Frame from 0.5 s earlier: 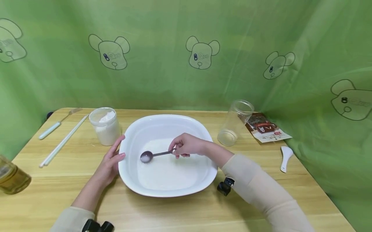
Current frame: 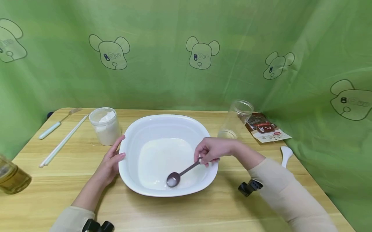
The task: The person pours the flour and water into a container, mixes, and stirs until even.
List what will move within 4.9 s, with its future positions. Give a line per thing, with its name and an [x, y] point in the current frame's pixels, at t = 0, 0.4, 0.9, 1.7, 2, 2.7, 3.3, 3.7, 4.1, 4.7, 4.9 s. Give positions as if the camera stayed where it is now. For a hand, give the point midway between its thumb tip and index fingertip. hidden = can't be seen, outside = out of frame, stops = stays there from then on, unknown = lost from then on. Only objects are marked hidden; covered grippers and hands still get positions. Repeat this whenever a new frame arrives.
dark brown long-handled spoon: [185, 171] [197, 152] [173, 143] [187, 165] [192, 147] [160, 154] [192, 161] [188, 143] [166, 143] [177, 169] [190, 162]
right hand: [208, 162] [217, 147] [193, 142] [210, 157] [212, 145] [185, 152] [213, 155] [207, 141] [188, 143] [200, 159] [211, 153]

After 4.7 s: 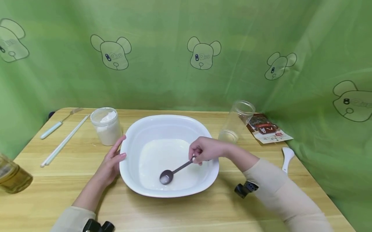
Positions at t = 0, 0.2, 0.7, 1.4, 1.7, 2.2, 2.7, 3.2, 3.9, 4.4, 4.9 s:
dark brown long-handled spoon: [178, 169] [191, 162] [183, 146] [173, 160] [185, 150] [170, 140] [165, 164] [197, 155] [177, 160] [197, 150] [176, 140]
right hand: [202, 160] [212, 154] [205, 141] [196, 153] [205, 146] [190, 140] [188, 158] [215, 149] [200, 153] [216, 145] [195, 139]

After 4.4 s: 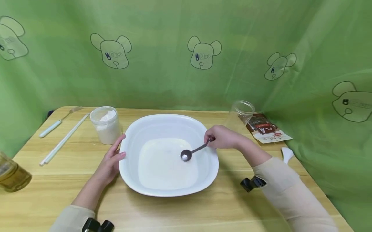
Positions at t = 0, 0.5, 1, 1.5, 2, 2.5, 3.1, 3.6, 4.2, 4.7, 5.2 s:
dark brown long-handled spoon: [196, 150] [176, 139] [159, 160] [192, 156] [176, 142] [165, 165] [201, 156] [181, 139] [163, 167] [197, 162] [184, 142]
right hand: [215, 145] [195, 138] [182, 156] [211, 151] [196, 142] [188, 160] [220, 149] [199, 139] [188, 163] [218, 158] [202, 142]

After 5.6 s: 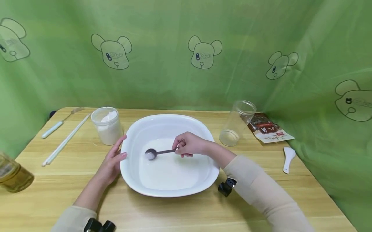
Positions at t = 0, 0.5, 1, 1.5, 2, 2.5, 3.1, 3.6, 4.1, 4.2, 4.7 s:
dark brown long-handled spoon: [163, 152] [181, 175] [199, 150] [176, 141] [171, 161] [194, 148] [161, 148] [176, 174] [197, 148] [194, 144] [165, 147]
right hand: [185, 151] [204, 166] [220, 148] [196, 142] [194, 159] [212, 148] [182, 149] [200, 165] [216, 146] [212, 143] [185, 147]

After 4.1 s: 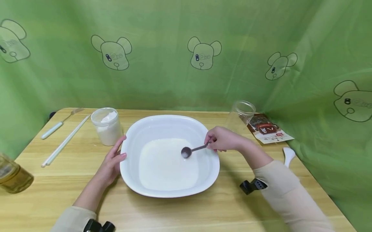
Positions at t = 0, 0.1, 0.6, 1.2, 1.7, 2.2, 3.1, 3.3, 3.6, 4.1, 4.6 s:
dark brown long-handled spoon: [196, 149] [193, 144] [164, 147] [184, 175] [192, 146] [165, 151] [200, 156] [195, 145] [175, 141] [165, 167] [197, 165]
right hand: [215, 146] [211, 143] [185, 148] [207, 165] [210, 145] [185, 151] [220, 151] [213, 143] [194, 141] [189, 160] [218, 157]

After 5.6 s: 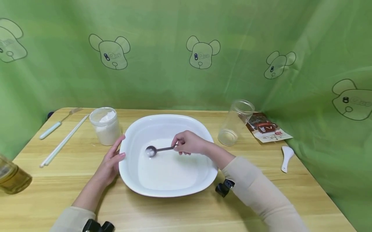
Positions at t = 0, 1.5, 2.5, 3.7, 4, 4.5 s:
dark brown long-handled spoon: [163, 149] [174, 139] [194, 163] [158, 163] [167, 175] [199, 150]
right hand: [184, 148] [192, 139] [215, 155] [181, 159] [192, 167] [217, 146]

